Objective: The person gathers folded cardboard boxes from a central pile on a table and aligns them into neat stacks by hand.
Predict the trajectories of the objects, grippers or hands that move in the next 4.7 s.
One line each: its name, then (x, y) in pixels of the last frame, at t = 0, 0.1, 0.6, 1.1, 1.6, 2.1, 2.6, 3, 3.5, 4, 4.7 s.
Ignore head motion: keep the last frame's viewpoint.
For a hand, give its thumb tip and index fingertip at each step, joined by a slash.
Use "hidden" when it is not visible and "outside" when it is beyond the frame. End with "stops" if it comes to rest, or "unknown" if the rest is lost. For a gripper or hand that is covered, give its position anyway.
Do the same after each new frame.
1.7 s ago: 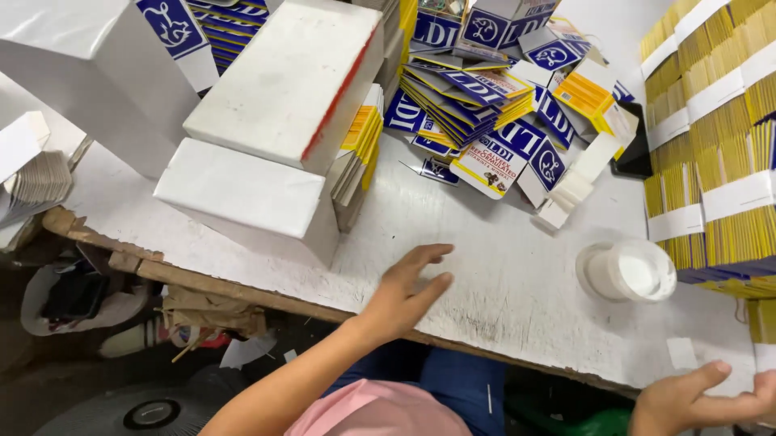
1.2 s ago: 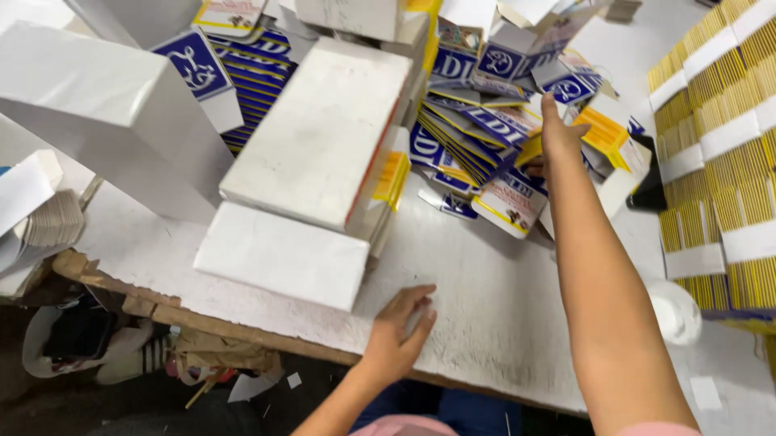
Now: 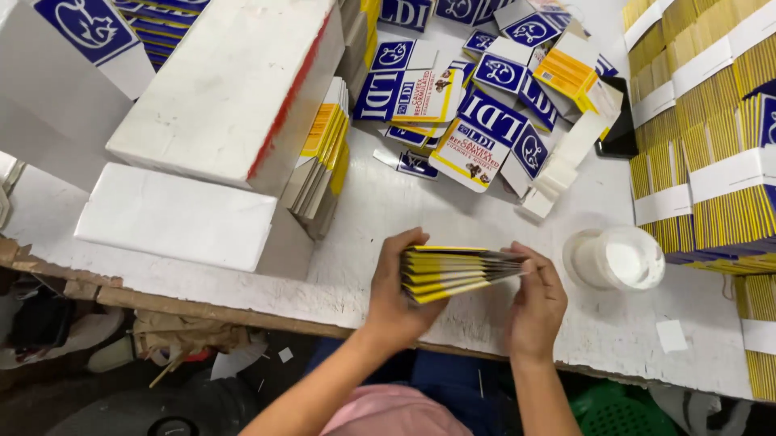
stack of folded blue-yellow cartons: (458, 271) (452, 268) (488, 267) (478, 265) (475, 258) (379, 276) (380, 272) (379, 271) (423, 280) (405, 275) (389, 244)
left hand: (450, 291)/(417, 235) (457, 293)/(405, 229) (487, 309)/(470, 262) (474, 265)/(470, 205) (489, 294)/(476, 251) (382, 280)/(371, 248) (387, 290)/(369, 259) (387, 291)/(369, 257) (404, 265)/(374, 225) (400, 260)/(388, 232) (408, 270)/(352, 232)
right hand: (532, 261)/(514, 246) (521, 260)/(528, 235) (498, 243)/(494, 201) (493, 244)/(483, 202) (499, 244)/(478, 202) (461, 143)/(463, 125) (407, 106)/(408, 71) (403, 110)/(390, 75) (553, 73)/(573, 14) (457, 297)/(425, 254) (589, 208)/(582, 179)

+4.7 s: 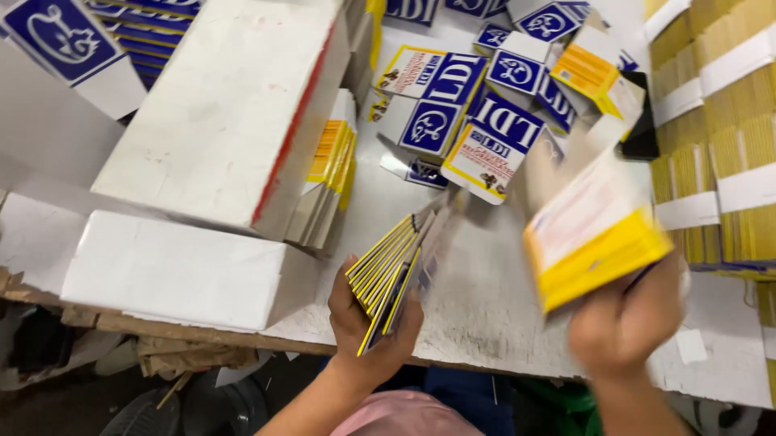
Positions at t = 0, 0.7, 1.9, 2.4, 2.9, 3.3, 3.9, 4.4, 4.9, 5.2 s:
stack of folded blue-yellow cartons: (394, 272) (423, 287) (559, 282) outside outside outside stops
stack of folded blue-yellow cartons: (434, 103) (434, 103) (434, 103) (434, 103) (434, 103) (434, 103) (430, 105) (417, 99) (495, 98) (482, 179)
folded LDI carton: (497, 148) (497, 148) (497, 148) (497, 148) (497, 148) (497, 148) (543, 42) (420, 82) hidden hidden
left hand: (415, 298)/(354, 260) (446, 327)/(415, 268) (546, 290)/(533, 242) outside outside/(765, 93) (525, 48)/(511, 26) (380, 116)/(387, 95) (407, 140)/(402, 122) (420, 199)/(369, 168) (429, 195)/(426, 176)
right hand: (618, 244)/(609, 211) (419, 365)/(453, 288) (702, 351)/(654, 305) (616, 350)/(612, 333) (614, 349)/(610, 335) (576, 237)/(576, 224) (588, 43)/(596, 48) (435, 91)/(437, 96) (479, 135)/(485, 113) (452, 283)/(455, 242)

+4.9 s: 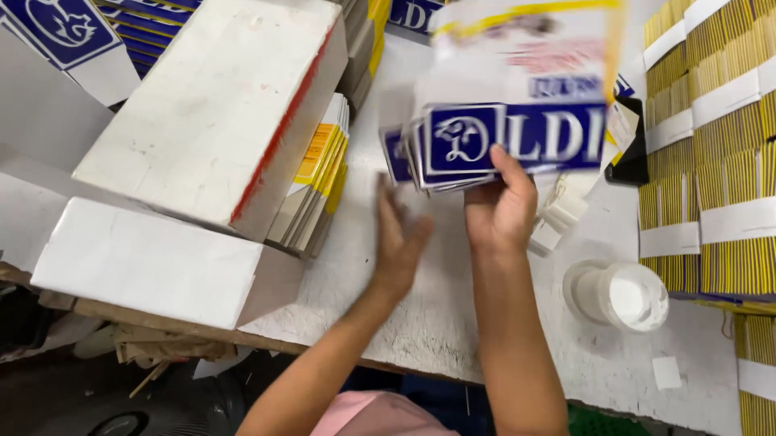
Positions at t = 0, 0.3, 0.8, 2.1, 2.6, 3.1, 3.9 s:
stack of folded blue-yellow cartons: (509, 115) (489, 199) (451, 285) (526, 294) (531, 290) stops
left hand: (422, 212)/(372, 174) (432, 211)/(430, 190) (466, 320)/(419, 248) (553, 323)/(530, 275) (572, 322)/(549, 272) (557, 330)/(543, 279) (553, 324)/(535, 256)
right hand: (489, 153)/(497, 130) (446, 302)/(454, 259) (524, 270)/(511, 266) (555, 272)/(532, 231) stops

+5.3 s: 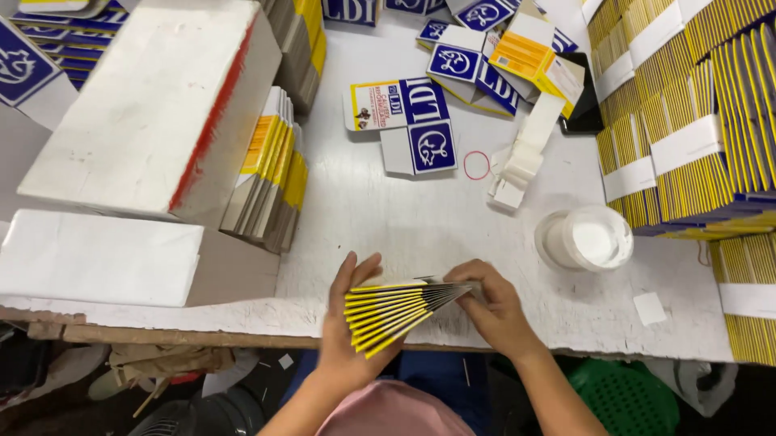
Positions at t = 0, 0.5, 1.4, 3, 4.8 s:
stack of folded blue-yellow cartons: (398, 310) (500, 361) outside hidden hidden
left hand: (406, 329)/(352, 254) (451, 327)/(459, 309) (767, 157)/outside unknown
right hand: (456, 296)/(451, 280) (502, 408)/(521, 314) outside (438, 219)/(431, 207) (437, 224)/(433, 214)

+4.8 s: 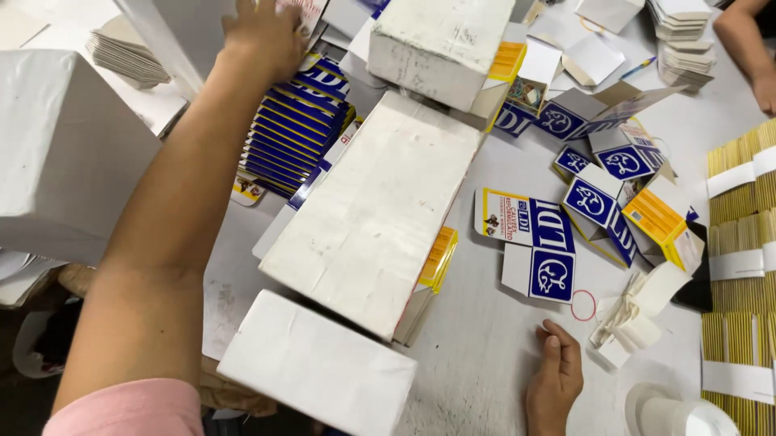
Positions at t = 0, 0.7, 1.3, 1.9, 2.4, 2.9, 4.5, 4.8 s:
bunch of folded yellow-backed cartons: (297, 22) (302, 21) (388, 96) (655, 326) (682, 341) (652, 350) outside (580, 400)
left hand: (306, 42)/(288, 18) (292, 41)/(293, 25) (303, 62)/(306, 53) (592, 278)/(578, 261) (312, 52)/(300, 36) (248, 116)/(195, 99) outside (627, 398)/(601, 379)
right hand: (554, 338)/(548, 324) (554, 336)/(545, 322) (557, 327)/(542, 315) (775, 366)/outside (765, 407)/(752, 350) (675, 384)/(677, 348) outside (522, 422)/(565, 397)

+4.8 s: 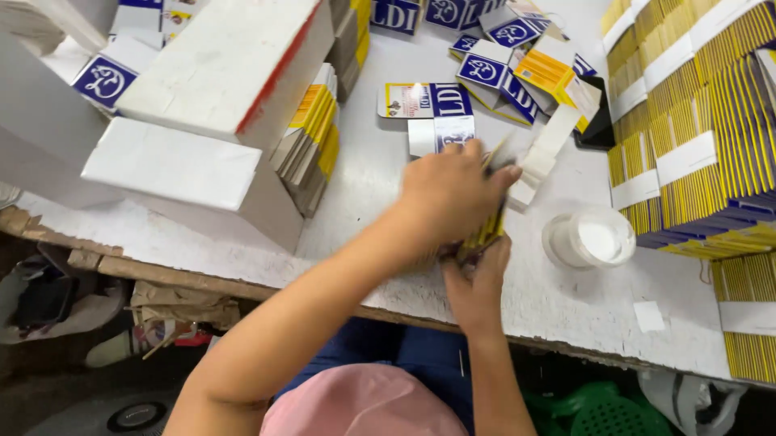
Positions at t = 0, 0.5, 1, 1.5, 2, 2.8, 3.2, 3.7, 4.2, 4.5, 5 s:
bunch of folded yellow-backed cartons: (483, 212) (443, 211) (393, 197) (412, 216) (418, 212) (495, 215) (500, 218) (503, 215) (506, 214) (503, 212) (496, 214)
left hand: (500, 179)/(484, 177) (446, 314)/(403, 202) (397, 238)/(358, 180) (410, 254)/(327, 154) (412, 248)/(389, 190) (478, 223)/(465, 201) (472, 203)/(486, 177) (490, 214)/(496, 185) (489, 214)/(502, 187) (503, 228)/(498, 196) (481, 236)/(455, 172)
right hand: (446, 254)/(478, 222) (426, 290)/(421, 247) (424, 235)/(431, 192) (451, 253)/(452, 200) (486, 248)/(493, 219) (497, 208)/(501, 168) (501, 210)/(502, 169) (505, 208)/(506, 170) (508, 206)/(507, 169) (509, 205)/(507, 167) (518, 211)/(521, 164)

